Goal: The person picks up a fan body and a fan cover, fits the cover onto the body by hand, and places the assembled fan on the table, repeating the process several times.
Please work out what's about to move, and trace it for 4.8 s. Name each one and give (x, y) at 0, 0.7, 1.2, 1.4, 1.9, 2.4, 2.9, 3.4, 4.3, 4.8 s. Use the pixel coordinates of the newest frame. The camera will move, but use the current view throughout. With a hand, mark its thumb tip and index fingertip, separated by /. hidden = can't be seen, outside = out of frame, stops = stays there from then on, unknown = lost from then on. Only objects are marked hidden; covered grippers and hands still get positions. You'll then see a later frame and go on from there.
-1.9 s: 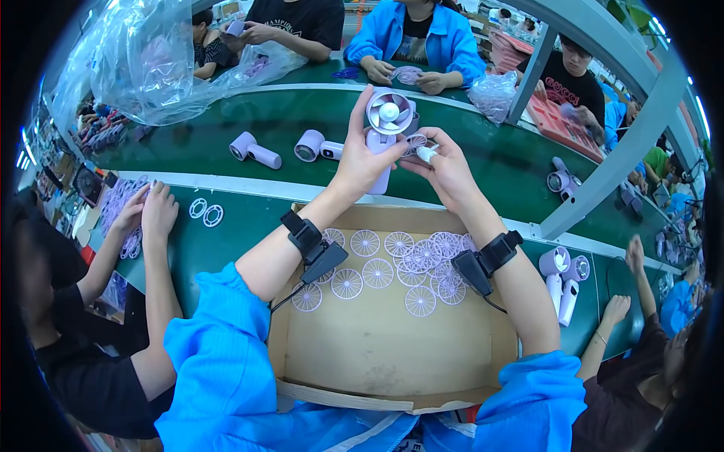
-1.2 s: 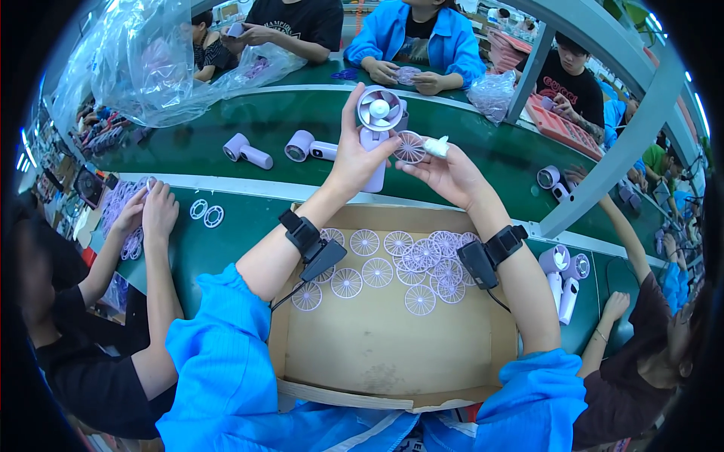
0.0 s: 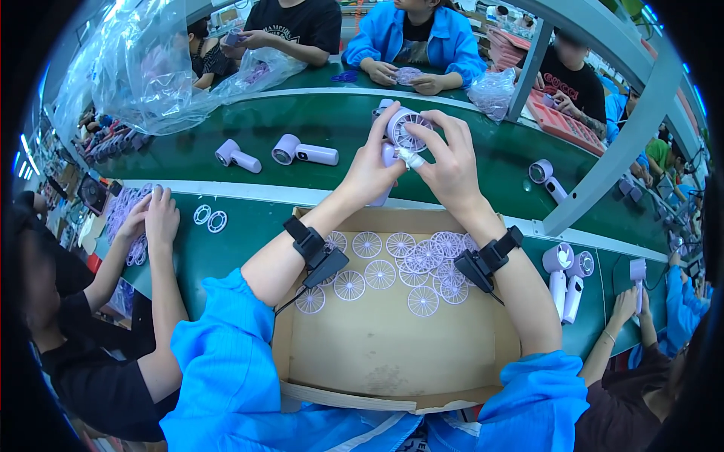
lilac handheld fan body: (393, 149) (396, 156) (397, 160) (403, 162) (354, 151) (343, 136) (312, 135) stops
lilac handheld fan body: (547, 180) (547, 180) (547, 180) (547, 180) (547, 180) (520, 172) (306, 120) (331, 128) (353, 136) (345, 134)
round lilac spoked fan cover: (413, 132) (405, 122) (410, 126) (418, 130) (333, 130) (314, 137) (308, 137) (302, 138) stops
round lilac spoked fan cover: (366, 245) (366, 245) (366, 245) (366, 245) (366, 245) (366, 245) (366, 245) hidden hidden (385, 173)
left hand: (407, 162)/(395, 106) (416, 165)/(403, 107) (393, 130)/(400, 109) (401, 129)/(410, 110) (360, 124)/(363, 119) (384, 136)/(392, 138) (366, 127)/(366, 128) (380, 130)/(372, 128) (384, 140)/(350, 113) (375, 127)/(344, 103)
right hand: (412, 153)/(412, 128) (416, 150)/(416, 122) (404, 140)/(404, 109) (420, 131)/(416, 107) (477, 108)/(470, 101) (525, 179)/(532, 174) (410, 232)/(399, 219) (358, 277)/(343, 261) (362, 259)/(350, 248) (390, 176)/(380, 159)

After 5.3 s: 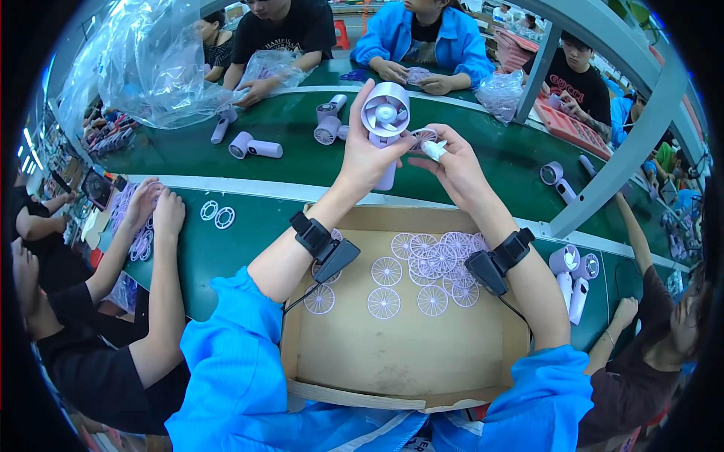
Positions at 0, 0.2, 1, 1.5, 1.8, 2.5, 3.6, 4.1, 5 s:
lilac handheld fan body: (385, 131) (392, 132) (395, 129) (400, 139) (413, 145) (407, 145) (415, 163) (404, 184) (411, 181)
round lilac spoked fan cover: (424, 140) (429, 140) (422, 137) (417, 135) (420, 130) (424, 127) (425, 142) (416, 150) (430, 157)
left hand: (413, 141)/(375, 85) (416, 143)/(374, 84) (408, 137)/(369, 87) (409, 141)/(378, 96) (414, 152)/(396, 99) (418, 153)/(397, 100) (435, 154)/(426, 120) (421, 155)/(419, 153) (437, 178)/(431, 139)
right hand: (427, 145)/(420, 129) (429, 144)/(422, 129) (443, 133)/(411, 129) (418, 152)/(416, 123) (421, 154)/(425, 126) (422, 151)/(425, 123) (439, 133)/(426, 117) (428, 151)/(415, 150) (438, 141)/(423, 148)

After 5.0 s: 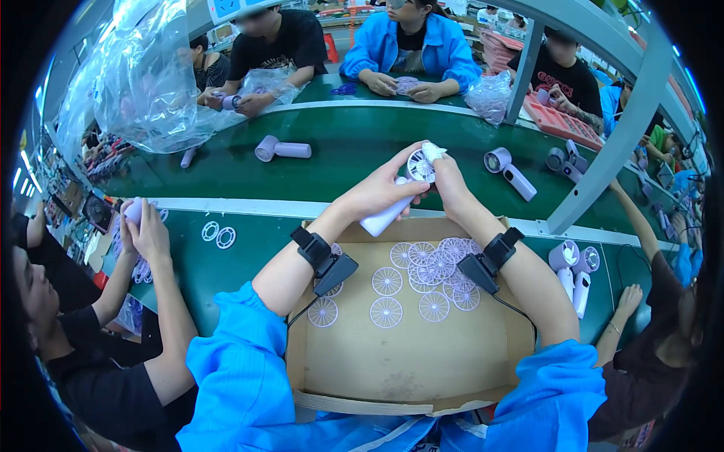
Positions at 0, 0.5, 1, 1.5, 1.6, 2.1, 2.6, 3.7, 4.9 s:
lilac handheld fan body: (402, 192) (369, 174) (324, 164) stops
lilac handheld fan body: (508, 173) (508, 173) (448, 178) (219, 196) (258, 178) (361, 160) (356, 166) (376, 159) (368, 153)
round lilac spoked fan cover: (422, 166) (359, 157) hidden hidden hidden hidden hidden hidden hidden
round lilac spoked fan cover: (386, 312) (386, 312) (386, 312) (386, 312) (386, 312) (386, 312) (378, 290) (407, 153) (410, 148)
left hand: (430, 186)/(422, 148) (388, 164)/(373, 148) (413, 181)/(418, 173) (403, 152)/(405, 153) (407, 153)/(406, 153) (402, 153)/(395, 152) (401, 145)/(392, 147) (400, 149)/(376, 126) (404, 153)/(361, 105)
right hand: (429, 149)/(415, 157) (498, 138)/(500, 132) (495, 176)/(502, 173) (392, 256)/(383, 232) (377, 293)/(361, 274) (394, 290)/(360, 276) (384, 281)/(371, 276) (419, 158)/(413, 157) (420, 167)/(410, 143)

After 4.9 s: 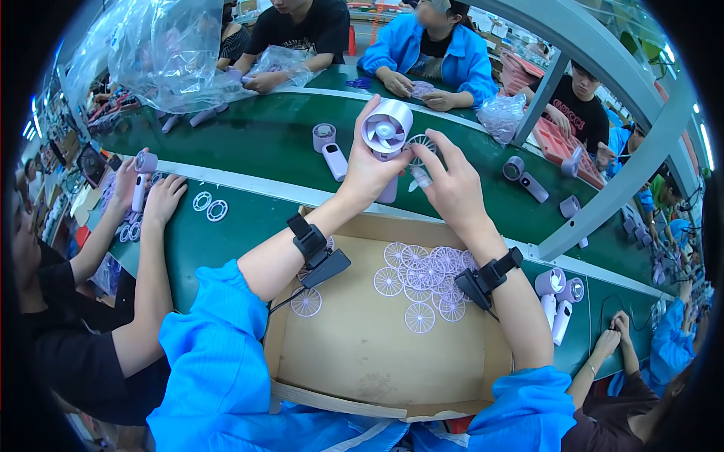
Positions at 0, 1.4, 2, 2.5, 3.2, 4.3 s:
lilac handheld fan body: (387, 147) (400, 158) (404, 164) (404, 163) (411, 170) (423, 181)
round lilac spoked fan cover: (421, 150) (416, 144) (420, 147) (420, 146) (425, 150) (435, 178)
left hand: (411, 155)/(378, 99) (412, 162)/(399, 109) (413, 170)/(405, 120) (414, 170)/(406, 119) (419, 170)/(420, 127) (423, 196)/(426, 144)
right hand: (424, 171)/(419, 146) (420, 170)/(420, 140) (423, 170)/(422, 144) (420, 170)/(421, 143) (421, 166)/(430, 127) (421, 174)/(420, 149)

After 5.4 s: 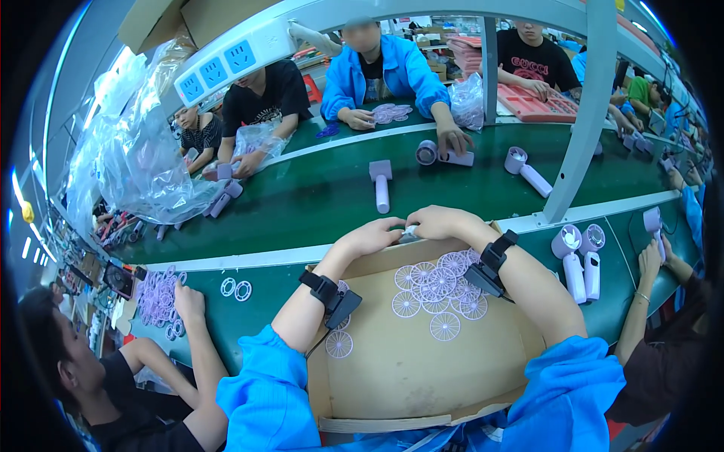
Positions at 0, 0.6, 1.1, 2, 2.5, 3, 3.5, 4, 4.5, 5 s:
lilac handheld fan body: (526, 171) (526, 171) (526, 171) (349, 186) (369, 199) (369, 199) (368, 199) (368, 199) (366, 199) (369, 191)
round lilac spoked fan cover: (338, 344) (338, 344) (338, 344) (338, 344) (338, 344) (338, 344) (338, 344) (363, 305) (368, 290) (395, 183)
left hand: (402, 233)/(407, 224) (403, 231)/(407, 225) (403, 230)/(407, 225) (373, 180)/(382, 180) (385, 192)/(382, 189) unknown
right hand: (415, 230)/(409, 228) (415, 229)/(409, 226) (434, 180)/(434, 176) (404, 242)/(410, 223) (370, 328)/(351, 310) (363, 341)/(334, 330) (360, 343)/(340, 339) (377, 310)/(368, 296) (374, 286)/(364, 282) (399, 183)/(394, 173)

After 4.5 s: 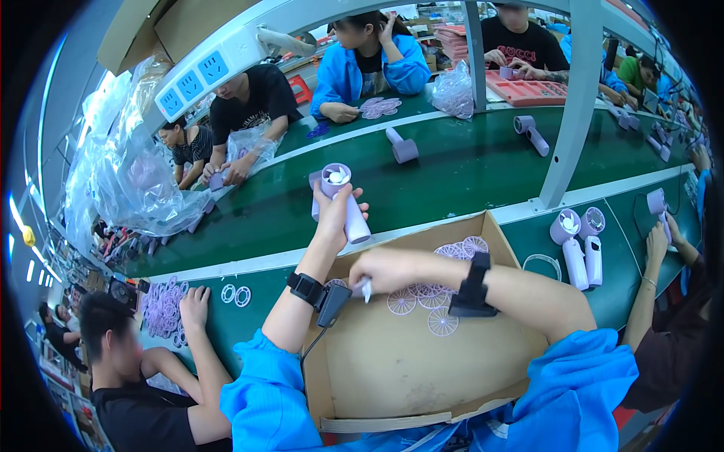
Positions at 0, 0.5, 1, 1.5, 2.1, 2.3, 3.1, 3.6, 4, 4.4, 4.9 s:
lilac handheld fan body: (344, 200) (347, 187) (347, 187) (342, 185) (361, 191) (365, 192) (370, 192) (374, 196) (377, 200) (382, 201) (376, 202)
round lilac spoked fan cover: (360, 289) (379, 179) (381, 178) (374, 181) (372, 170) (371, 172) (370, 173) (374, 172) (382, 183) (386, 201) (379, 204)
left hand: (352, 184)/(333, 176) (369, 182)/(318, 150) (370, 183)/(315, 148) (364, 178)/(310, 146) (377, 187)/(346, 152) (381, 191)/(353, 153) (386, 192)/(354, 153) (384, 190)/(363, 154) (377, 186)/(369, 159) (402, 215)/(380, 165) (396, 219)/(379, 169)
right hand: (367, 285)/(356, 281) (384, 179)/(378, 169) (388, 173)/(380, 165) (393, 169)/(374, 170) (383, 187)/(374, 164) (382, 190)/(373, 167) (384, 191)/(373, 169) (382, 182)/(374, 152) (383, 186)/(371, 156) (393, 191)/(378, 172) (387, 197)/(376, 179)

